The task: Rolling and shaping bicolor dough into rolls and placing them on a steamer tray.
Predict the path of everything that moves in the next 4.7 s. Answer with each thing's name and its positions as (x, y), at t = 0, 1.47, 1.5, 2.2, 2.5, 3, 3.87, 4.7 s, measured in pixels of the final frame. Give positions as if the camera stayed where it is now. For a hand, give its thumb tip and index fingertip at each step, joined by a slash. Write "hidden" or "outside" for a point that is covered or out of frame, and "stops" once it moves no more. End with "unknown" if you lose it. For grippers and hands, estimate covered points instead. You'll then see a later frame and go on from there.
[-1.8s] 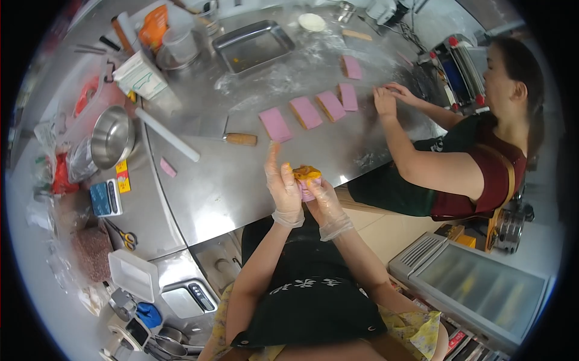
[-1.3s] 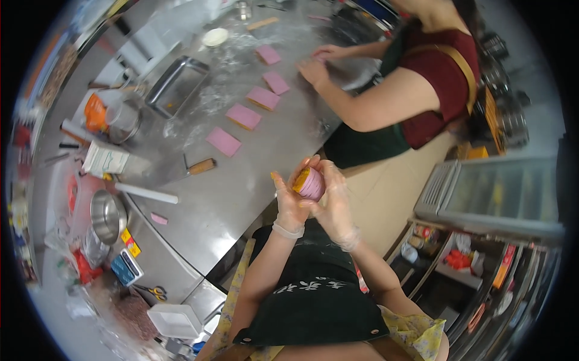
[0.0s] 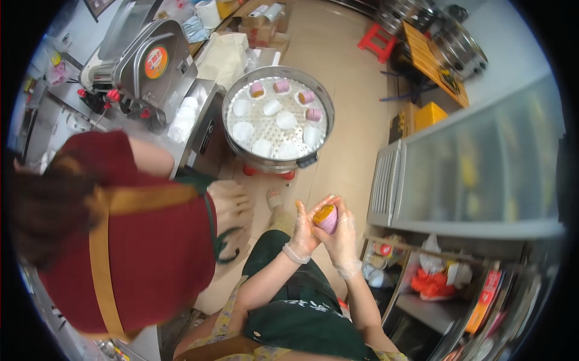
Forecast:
pink and yellow dough roll: (326, 218) (243, 110) (243, 110) (242, 108) (241, 108) (241, 108) (241, 108) hidden
left hand: (294, 199)/(333, 196) (267, 120)/(253, 117) (268, 120)/(254, 117) (252, 115)/(234, 105) (265, 115)/(246, 117) (274, 162)/(277, 146) (261, 333)/(257, 325) (164, 333)/(162, 329)
right hand: (315, 228)/(341, 196) (252, 112)/(234, 107) (251, 112)/(233, 108) (261, 102)/(244, 96) (286, 108)/(281, 105) (338, 106)/(322, 120) (247, 275)/(247, 277) (128, 310)/(128, 301)

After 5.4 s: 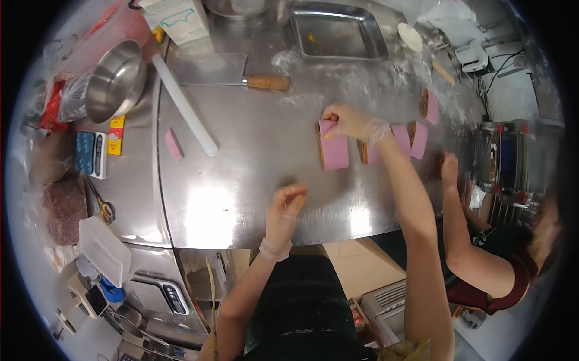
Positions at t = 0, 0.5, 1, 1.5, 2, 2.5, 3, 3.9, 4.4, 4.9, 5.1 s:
pink and yellow layered dough piece: (333, 144) (332, 194) (316, 186) (315, 188) (315, 190) (314, 189) (318, 183) (317, 188) (320, 191) stops
left hand: (299, 198)/(303, 191) (276, 196)/(277, 186) (307, 235)/(316, 221) (306, 237)/(311, 220) (306, 238)/(310, 223) (304, 237)/(312, 224) (302, 185)/(301, 158) (313, 187)/(319, 167) (304, 188)/(320, 169) (310, 200)/(319, 170) (313, 207)/(319, 173)
right hand: (329, 137)/(326, 122) (333, 197)/(324, 177) (326, 230)/(322, 216) (320, 236)/(316, 219) (318, 235)/(314, 221) (321, 232)/(316, 219) (333, 183)/(334, 164) (324, 183)/(320, 168) (324, 191)/(323, 174) (322, 198)/(320, 175) (325, 201)/(322, 181)

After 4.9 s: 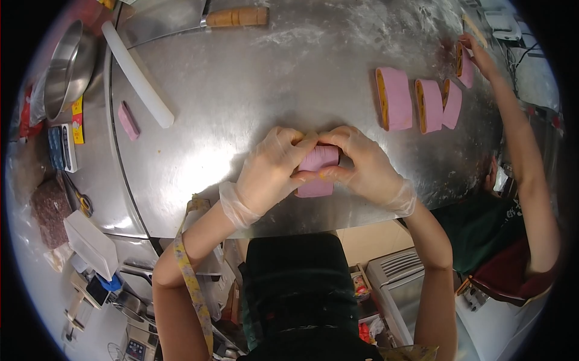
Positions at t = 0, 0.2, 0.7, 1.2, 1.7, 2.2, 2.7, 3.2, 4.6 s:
pink and yellow layered dough piece: (317, 167) (317, 171) (320, 180) (319, 191) (319, 204) (319, 216) (321, 195) (321, 195) (318, 189)
left hand: (306, 177)/(318, 136) (310, 187)/(317, 142) (308, 197)/(318, 150) (313, 211)/(315, 163) (314, 226)/(317, 174) (307, 221)/(320, 191) (326, 245)/(290, 152) (315, 229)/(300, 152) (319, 227)/(291, 152)
right hand: (323, 176)/(320, 143) (327, 179)/(323, 152) (324, 193)/(322, 162) (321, 207)/(321, 174) (327, 220)/(320, 185) (326, 222)/(317, 197) (341, 224)/(343, 162) (336, 222)/(332, 162) (354, 209)/(342, 157)

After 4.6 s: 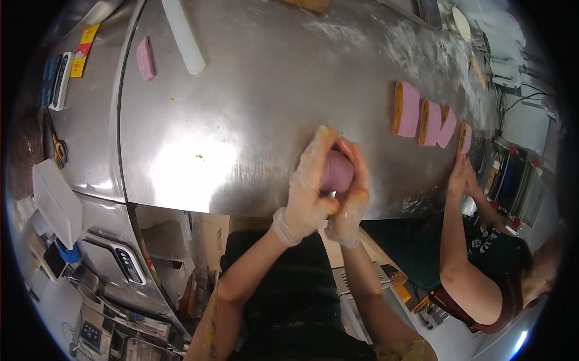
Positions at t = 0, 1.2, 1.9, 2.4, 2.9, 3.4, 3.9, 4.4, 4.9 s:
pink and yellow layered dough piece: (336, 171) (382, 302) (418, 304) (437, 273) (427, 250) (423, 247) (422, 248) (428, 251) (428, 251)
left hand: (340, 205)/(317, 131) (358, 275)/(369, 272) (415, 287)/(407, 285) (432, 263)/(424, 258) (418, 246)/(417, 240) (411, 243)/(409, 239) (411, 245)/(411, 239) (419, 239)/(420, 236) (425, 243)/(428, 241)
right hand: (368, 195)/(355, 149) (346, 291)/(379, 281) (401, 295)/(407, 293) (424, 267)/(424, 265) (416, 250)/(411, 245) (413, 248)/(410, 243) (412, 248)/(409, 244) (414, 249)/(415, 246) (420, 243)/(421, 241)

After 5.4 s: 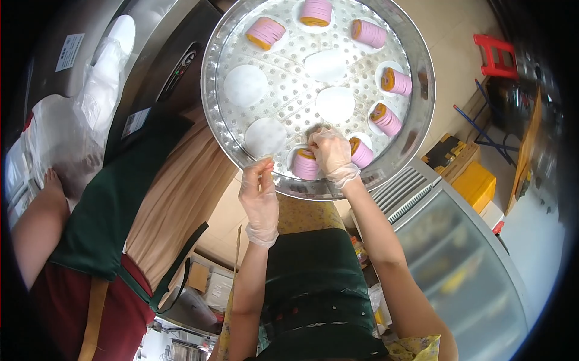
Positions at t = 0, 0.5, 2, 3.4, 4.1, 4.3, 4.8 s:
pink and yellow layered dough piece: hidden hidden (67, 261) (74, 261) (80, 251) stops
left hand: (270, 172)/(270, 163) (267, 172)/(266, 161) (174, 282)/(173, 275) (101, 269)/(94, 265) (108, 260)/(104, 251) stops
right hand: (313, 147)/(313, 147) (315, 143)/(317, 143) (152, 287)/(147, 280) (80, 241)/(77, 234) (107, 261)/(98, 255) stops

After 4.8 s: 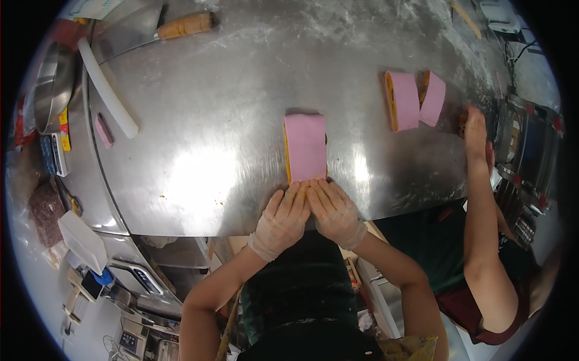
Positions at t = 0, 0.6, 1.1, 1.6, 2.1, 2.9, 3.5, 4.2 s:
pink and yellow layered dough piece: (306, 148) (305, 157) (302, 154) (299, 156) (305, 155) (306, 175) (311, 199) (312, 206)
left hand: (300, 210)/(306, 192) (290, 134)/(287, 101) (299, 146)/(304, 124) (297, 145)/(300, 119) (299, 163)/(309, 128) (307, 193)/(305, 147) (307, 208)/(311, 168) (323, 233)/(301, 175)
right hand: (314, 208)/(309, 189) (327, 132)/(329, 105) (313, 146)/(309, 124) (325, 150)/(314, 132) (314, 160)/(310, 131) (318, 185)/(311, 157) (319, 206)/(314, 175) (322, 218)/(326, 181)

